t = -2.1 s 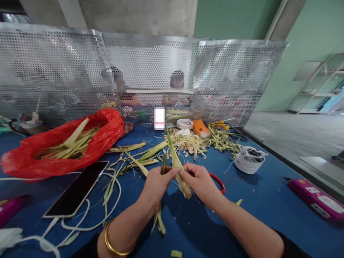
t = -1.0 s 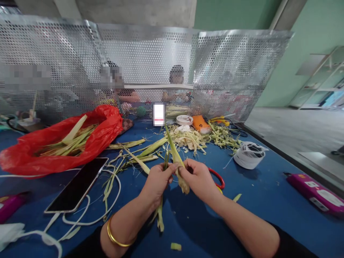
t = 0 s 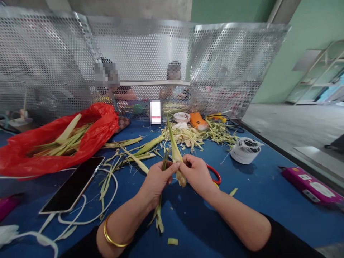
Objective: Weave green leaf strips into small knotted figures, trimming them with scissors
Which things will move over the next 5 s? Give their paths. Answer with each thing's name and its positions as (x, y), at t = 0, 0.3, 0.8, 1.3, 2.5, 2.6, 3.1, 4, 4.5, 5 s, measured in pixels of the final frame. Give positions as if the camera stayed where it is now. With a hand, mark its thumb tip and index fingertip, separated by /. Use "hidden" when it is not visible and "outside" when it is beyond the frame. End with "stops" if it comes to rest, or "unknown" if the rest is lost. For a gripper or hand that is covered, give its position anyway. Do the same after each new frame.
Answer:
bundle of green leaf strips: (160, 196) (159, 192) (159, 194) (159, 192) (154, 176) (154, 175) (156, 179) (155, 176) (155, 180) (153, 182)
wide pale corn husk: (177, 158) (176, 156) (177, 156) (179, 155) (175, 159) (177, 159) (180, 179) (187, 182) (193, 155) (215, 152)
left hand: (147, 161)/(141, 167) (146, 164)/(139, 170) (148, 166)/(141, 171) (147, 162)/(142, 171) (137, 158)/(132, 163) (136, 158)/(132, 163) (142, 159)/(135, 168) (139, 157)/(134, 168) (141, 160)/(132, 167) (137, 157)/(127, 164)
right hand: (146, 163)/(153, 170) (146, 161)/(151, 169) (148, 160)/(152, 169) (151, 158)/(153, 166) (148, 163)/(153, 172) (149, 163)/(153, 172) (145, 167)/(146, 171) (144, 165)/(147, 171) (159, 152)/(157, 156) (175, 140)/(175, 145)

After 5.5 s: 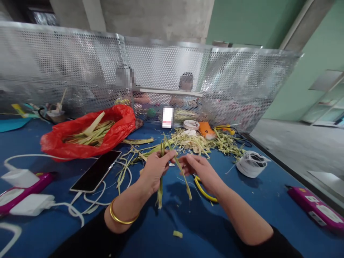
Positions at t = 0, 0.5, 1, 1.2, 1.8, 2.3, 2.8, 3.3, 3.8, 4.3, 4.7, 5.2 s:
bundle of green leaf strips: (161, 176) (155, 166) (159, 162) (159, 161) (160, 163) (159, 164) (159, 163) (158, 167) (156, 168) (161, 167) (170, 154) (163, 159)
left hand: (144, 150)/(140, 158) (130, 143)/(127, 149) (125, 144)/(127, 149) (122, 144)/(124, 149) (126, 142)/(127, 147) (124, 139)/(126, 145) (123, 139)/(125, 145) (122, 141)/(123, 144) (121, 140)/(122, 144) (125, 143)/(127, 149) (137, 147)/(142, 150) (132, 144)/(133, 151)
right hand: (151, 154)/(146, 161) (146, 169)/(146, 180) (139, 180)/(141, 191) (138, 180)/(140, 190) (138, 185)/(142, 194) (138, 180)/(141, 194) (136, 187)/(141, 193) (137, 189)/(142, 195) (142, 173)/(140, 188) (135, 186)/(138, 199) (142, 176)/(144, 189) (135, 183)/(137, 198)

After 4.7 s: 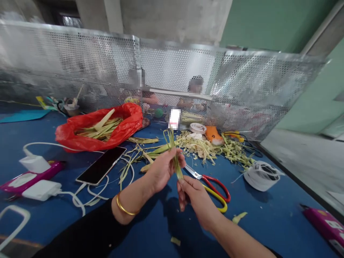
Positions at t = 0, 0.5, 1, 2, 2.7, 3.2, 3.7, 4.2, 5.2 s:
bundle of green leaf strips: (176, 159) (168, 163) (193, 175) (196, 174) (196, 171) (193, 175) stops
left hand: (142, 148)/(147, 152) (137, 145)/(138, 152) (163, 178)/(159, 186) (160, 171)/(159, 182) (149, 155)/(150, 157) (158, 170)/(156, 177) (159, 171)/(156, 178) (158, 168)/(155, 175) (160, 168)/(157, 175)
right hand: (144, 179)/(146, 192) (137, 186)/(138, 200) (157, 168)/(154, 170) (182, 151)/(183, 156) (177, 154)/(177, 156) (162, 164)/(162, 167) (159, 165)/(159, 167) stops

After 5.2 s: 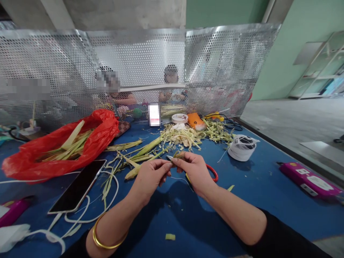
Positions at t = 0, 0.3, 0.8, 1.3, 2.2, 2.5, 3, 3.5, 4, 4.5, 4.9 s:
bundle of green leaf strips: (172, 162) (173, 162) (171, 164) (156, 168) (154, 170) (151, 166) (153, 188) (158, 191) (158, 188) (159, 190) (156, 189)
red and yellow scissors: (195, 173) (195, 173) (195, 173) (195, 173) (195, 173) (195, 173) (195, 173) (209, 185) (264, 222) (282, 233) (261, 218)
left hand: (141, 162)/(141, 170) (140, 164)/(141, 173) (136, 162)/(136, 171) (135, 161)/(137, 167) (134, 157)/(135, 163) (127, 152)/(129, 159) (137, 168)/(135, 175) (139, 169)/(135, 175) (136, 164)/(134, 169) (137, 164)/(135, 170) (135, 162)/(132, 168)
right hand: (139, 160)/(141, 164) (139, 159)/(143, 165) (139, 157)/(139, 163) (185, 146)/(183, 146) (232, 156)/(229, 158) (147, 165)/(144, 171) (135, 187)/(134, 188) (169, 183)/(164, 175) (188, 202)/(182, 180) (189, 177)/(183, 187) (178, 186)/(179, 178)

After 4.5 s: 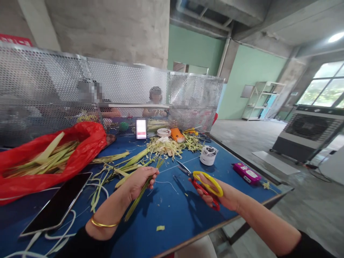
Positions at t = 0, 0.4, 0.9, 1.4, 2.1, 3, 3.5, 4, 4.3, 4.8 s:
bundle of green leaf strips: (144, 188) (142, 187) (138, 185) (139, 175) (140, 180) (144, 176) (147, 168) (142, 164) stops
red and yellow scissors: (199, 183) (197, 184) (171, 180) stops
spool of white wire: (208, 156) (208, 156) (208, 154) (190, 149) stops
thin white wire piece: hidden (166, 183) (165, 183) (157, 176) (156, 175) (154, 176) (156, 174) (148, 168) (147, 168) (147, 165)
left hand: (127, 169)/(124, 175) (125, 167)/(123, 172) (124, 164)/(123, 171) (126, 160)/(122, 168) (127, 165)/(127, 170) (129, 175)/(127, 179) (128, 171)/(129, 176) (125, 168)/(126, 173) stops
right hand: (164, 174)/(161, 183) (158, 184)/(158, 179) (171, 158)/(175, 145) (148, 151)/(148, 148) (131, 166)/(133, 171) (135, 169)/(135, 174) (132, 168)/(135, 173) (133, 175)/(132, 181) (133, 177)/(132, 183) (132, 177)/(130, 184)

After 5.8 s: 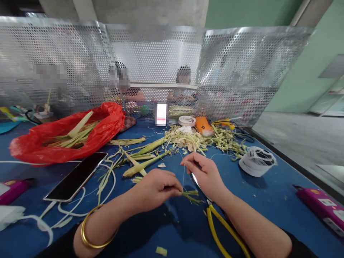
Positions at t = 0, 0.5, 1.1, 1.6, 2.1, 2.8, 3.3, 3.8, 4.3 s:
bundle of green leaf strips: (167, 188) (153, 169) (167, 180) (158, 177) (161, 163) (156, 176) (159, 164) (154, 178) (169, 177)
thin white wire piece: (183, 181) (168, 164) (181, 181) (181, 184) (171, 170) (180, 185) (173, 169) (173, 181) (183, 187)
left hand: (146, 190)/(149, 197) (133, 166)/(136, 169) (144, 181)/(146, 187) (140, 180)/(142, 186) (134, 163)/(138, 165) (140, 178)/(142, 186) (133, 160)/(135, 163) (136, 170)/(140, 174) (144, 176)/(146, 180)
right hand: (152, 163)/(151, 168) (142, 184)/(140, 193) (151, 166)/(151, 172) (152, 173)/(148, 181) (144, 180)/(141, 187) (148, 174)/(144, 181) (144, 175)/(141, 181) (143, 177)/(143, 187) (149, 168)/(151, 173)

